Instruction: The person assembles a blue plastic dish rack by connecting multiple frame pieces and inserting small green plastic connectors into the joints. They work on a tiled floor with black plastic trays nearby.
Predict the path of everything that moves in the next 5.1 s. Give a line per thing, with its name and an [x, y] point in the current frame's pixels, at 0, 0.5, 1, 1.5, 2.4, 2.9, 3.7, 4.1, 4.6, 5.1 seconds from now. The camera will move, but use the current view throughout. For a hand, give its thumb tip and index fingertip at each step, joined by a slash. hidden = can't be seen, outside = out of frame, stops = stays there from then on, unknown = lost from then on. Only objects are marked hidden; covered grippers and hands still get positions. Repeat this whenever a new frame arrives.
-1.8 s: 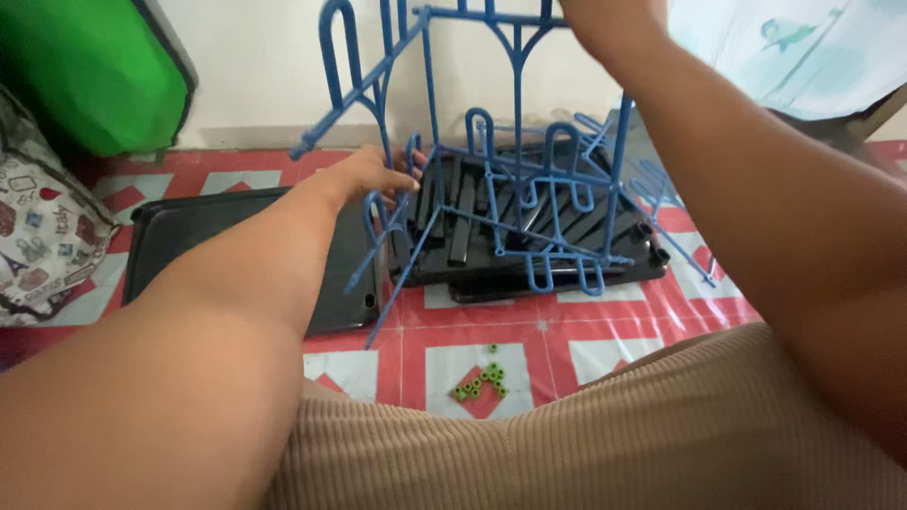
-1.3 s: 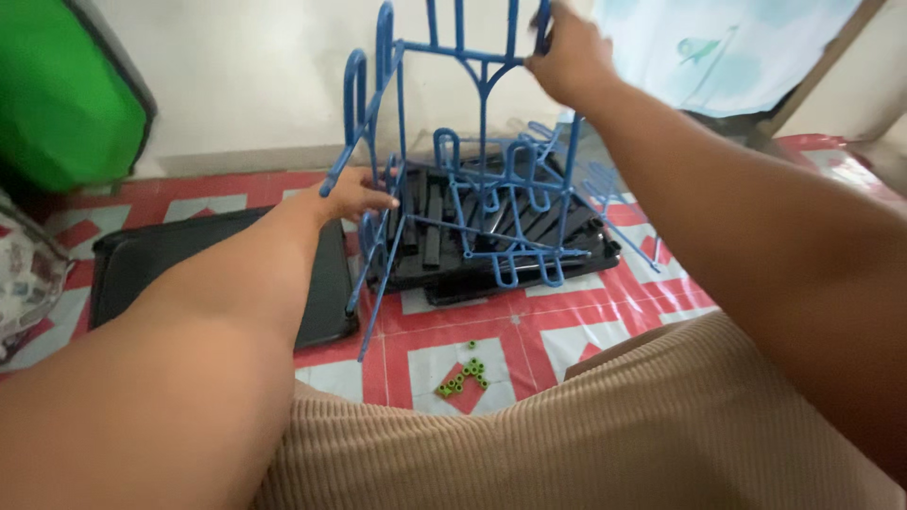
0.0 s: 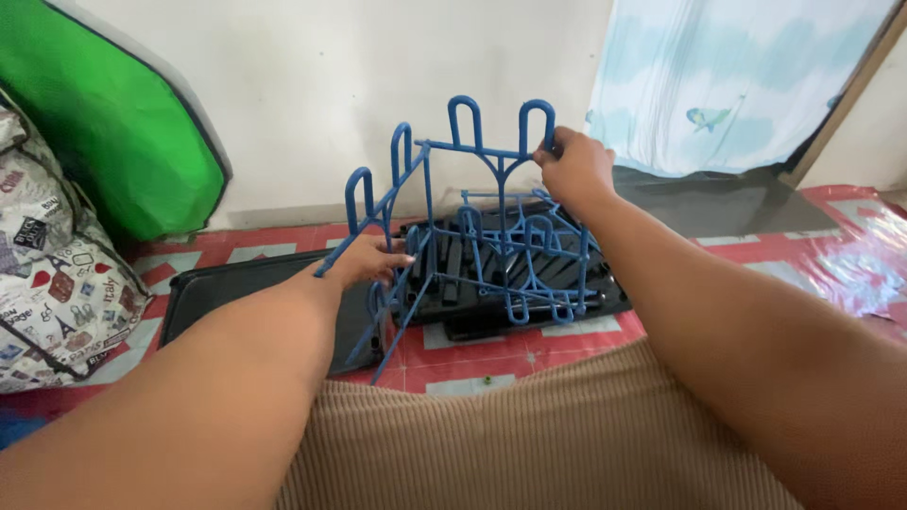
left hand: [412, 260]/[405, 245] [403, 232]/[405, 214] [396, 136]/[416, 196] [415, 191]/[406, 207] [381, 191]/[381, 199] [377, 185]/[376, 193] [374, 184]/[374, 192] [371, 183]/[371, 190] [390, 182]/[393, 189] [405, 178]/[406, 190]
right hand: [538, 153]/[546, 153] [534, 141]/[537, 140] [536, 142]/[538, 145] [532, 143]/[537, 146] [547, 134]/[555, 134] [545, 135]/[552, 135] [543, 135]/[549, 136] stops

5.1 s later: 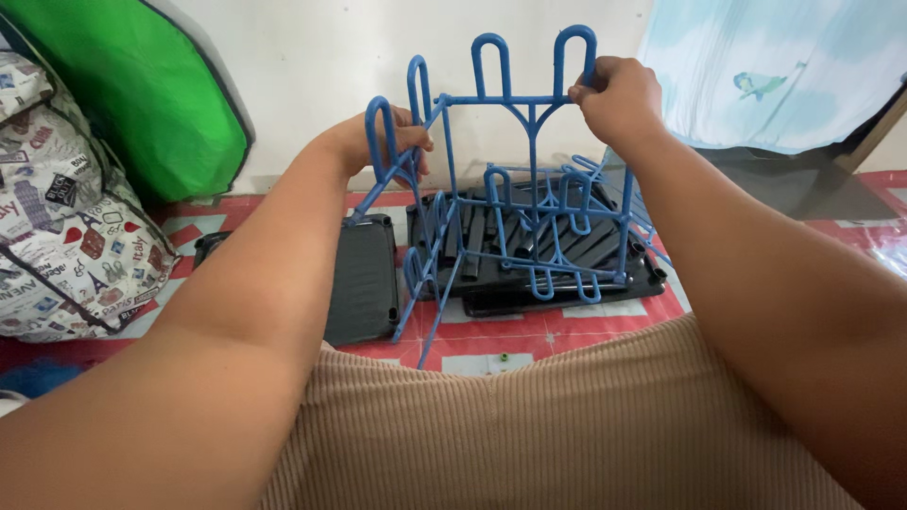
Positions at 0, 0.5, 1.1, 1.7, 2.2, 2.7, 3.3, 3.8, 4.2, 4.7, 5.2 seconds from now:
blue plastic rack frame: [503, 203] [503, 199] [500, 202] [498, 203] [495, 201] [492, 204] [492, 201] [483, 207] [493, 209] [490, 209] [500, 199]
left hand: [428, 138]/[429, 151] [425, 137]/[427, 150] [427, 138]/[430, 151] [431, 146]/[418, 121] [424, 98]/[436, 122] [435, 101]/[444, 129] [425, 104]/[431, 121] [423, 103]/[428, 122] [434, 104]/[441, 129] [439, 104]/[444, 128] [447, 97]/[454, 123]
right hand: [576, 91]/[582, 92] [575, 89]/[581, 90] [574, 87]/[578, 89] [570, 91]/[575, 94] [566, 92]/[570, 92] [562, 99]/[567, 100] [568, 100]/[566, 84] [510, 197]/[500, 201] [529, 306]/[521, 309] [523, 309]/[518, 312] [512, 344]/[510, 344]

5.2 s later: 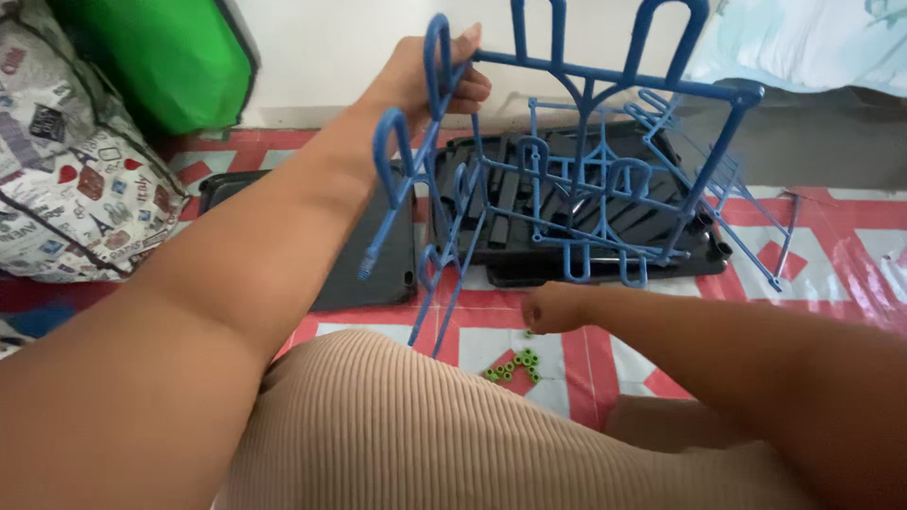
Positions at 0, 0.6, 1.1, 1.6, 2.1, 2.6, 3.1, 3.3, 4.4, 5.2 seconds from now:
blue plastic rack frame: [539, 173] [538, 197] [531, 187] [518, 183] [527, 186] [532, 195] [538, 207] [538, 203] [571, 203] [577, 214]
small green connector nut: hidden hidden hidden hidden hidden hidden hidden hidden [517, 98] [495, 86]
left hand: [475, 30]/[484, 66] [470, 67]/[474, 96] [461, 85]/[468, 103] [442, 84]/[465, 127] [440, 96]/[451, 132] [477, 98]/[470, 125] [476, 88]/[476, 115] [478, 74]/[474, 105] [484, 72]/[484, 95] [496, 90]/[502, 94]
right hand: [537, 329]/[535, 327] [531, 342]/[526, 334] [539, 354]/[530, 348] [528, 363]/[523, 360] [541, 371]/[539, 365] [548, 350]/[543, 348] [519, 288]/[510, 283] [534, 277]/[516, 270] [516, 110]/[513, 92] [496, 97]/[493, 76]

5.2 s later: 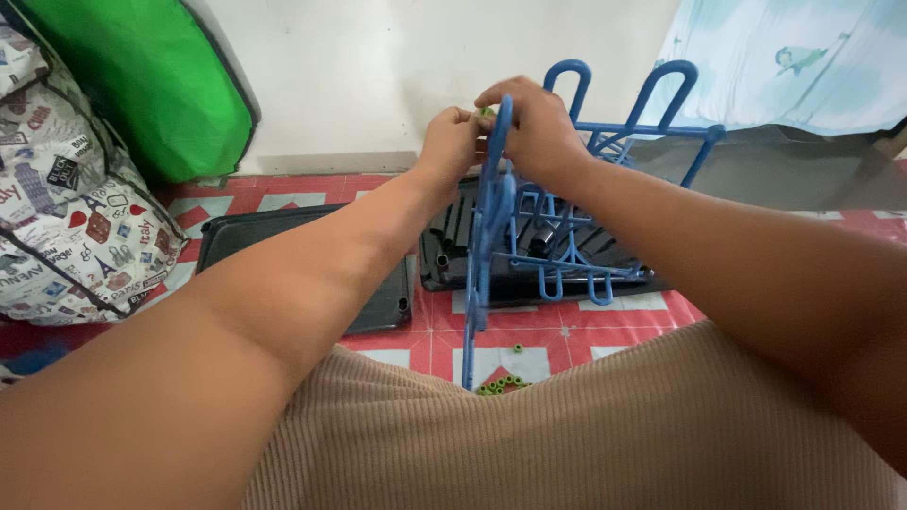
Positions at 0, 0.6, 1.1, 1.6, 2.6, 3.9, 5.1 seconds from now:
small green connector nut: [485, 112] [488, 111] [482, 117] [479, 122] [472, 123] [475, 127] hidden
left hand: [483, 118]/[488, 121] [477, 105]/[483, 115] [473, 113]/[479, 120] [470, 115]/[483, 126] [461, 116]/[467, 124] [469, 116]/[476, 125] [470, 112]/[478, 122]
right hand: [485, 120]/[482, 104] [492, 119]/[481, 106] [493, 125]/[482, 107] [492, 130]/[481, 113] [495, 132]/[489, 110] [494, 134]/[488, 110] [509, 126]/[507, 118]

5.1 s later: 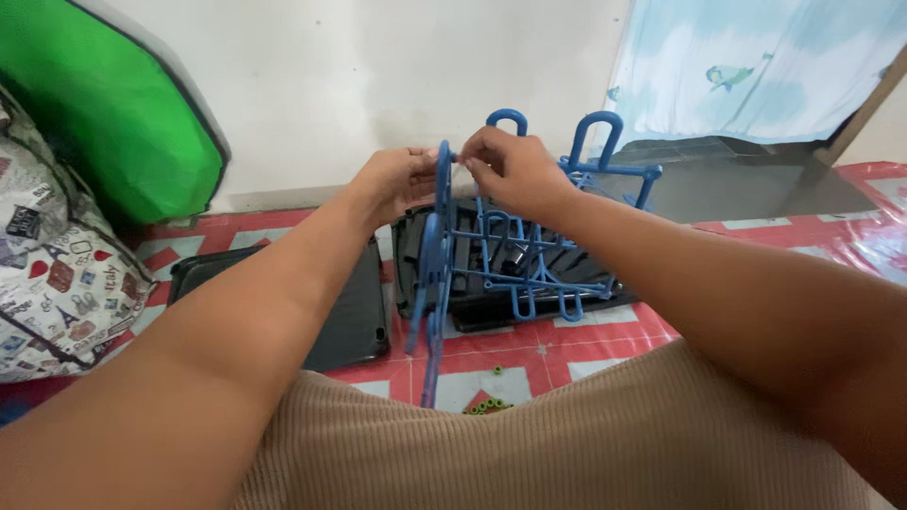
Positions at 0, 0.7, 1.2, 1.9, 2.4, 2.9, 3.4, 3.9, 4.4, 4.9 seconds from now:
blue plastic rack frame: [507, 241] [517, 237] [526, 232] [528, 233] [533, 237] [533, 238] [520, 235] stops
small green connector nut: hidden [441, 159] [446, 145] [452, 143] [454, 145] [455, 148] hidden hidden hidden hidden
left hand: [436, 150]/[444, 159] [438, 156]/[447, 162] [439, 135]/[450, 152] [447, 136]/[457, 144] [456, 147]/[457, 145] [453, 136]/[459, 159] [439, 142]/[446, 153] [421, 134]/[433, 170] [427, 144]/[437, 161] [430, 145]/[431, 160]
right hand: [471, 163]/[470, 156] [506, 152]/[527, 159] [516, 125]/[534, 139] [520, 123]/[534, 146] [524, 127]/[541, 144] [523, 126]/[541, 142] [505, 121]/[524, 137] [493, 125]/[511, 135] [495, 123]/[516, 138] [500, 124]/[520, 137]

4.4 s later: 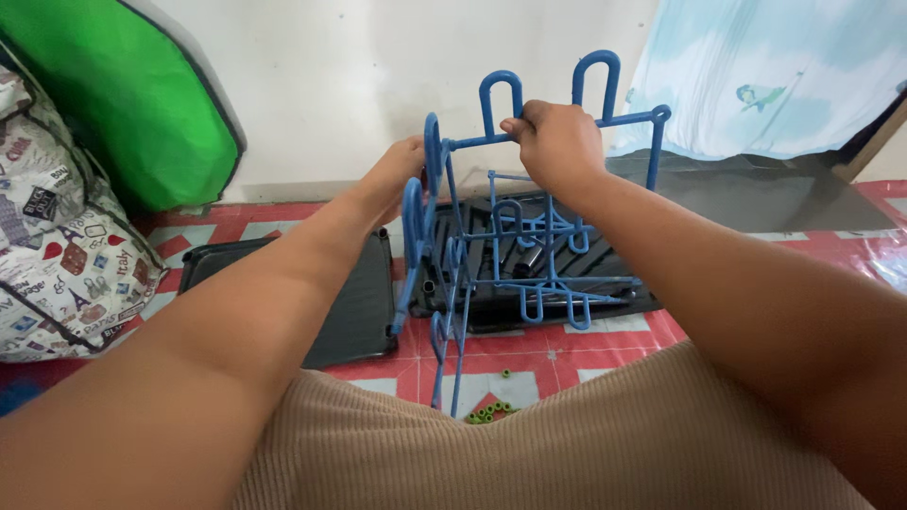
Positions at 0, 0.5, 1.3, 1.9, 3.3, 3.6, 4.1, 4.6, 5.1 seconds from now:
left hand: [436, 141]/[445, 159] [439, 142]/[439, 157] [444, 133]/[442, 158] [451, 143]/[446, 163] [449, 129]/[444, 157] [445, 130]/[454, 158] [446, 127]/[457, 155] [459, 124]/[452, 162] [462, 125]/[458, 158]
right hand: [505, 121]/[526, 137] [511, 122]/[530, 137] [516, 125]/[536, 142] [524, 128]/[542, 144] [520, 130]/[540, 148] [525, 135]/[534, 137] [555, 142]/[557, 136] [546, 152]/[563, 161] [548, 152]/[561, 156]

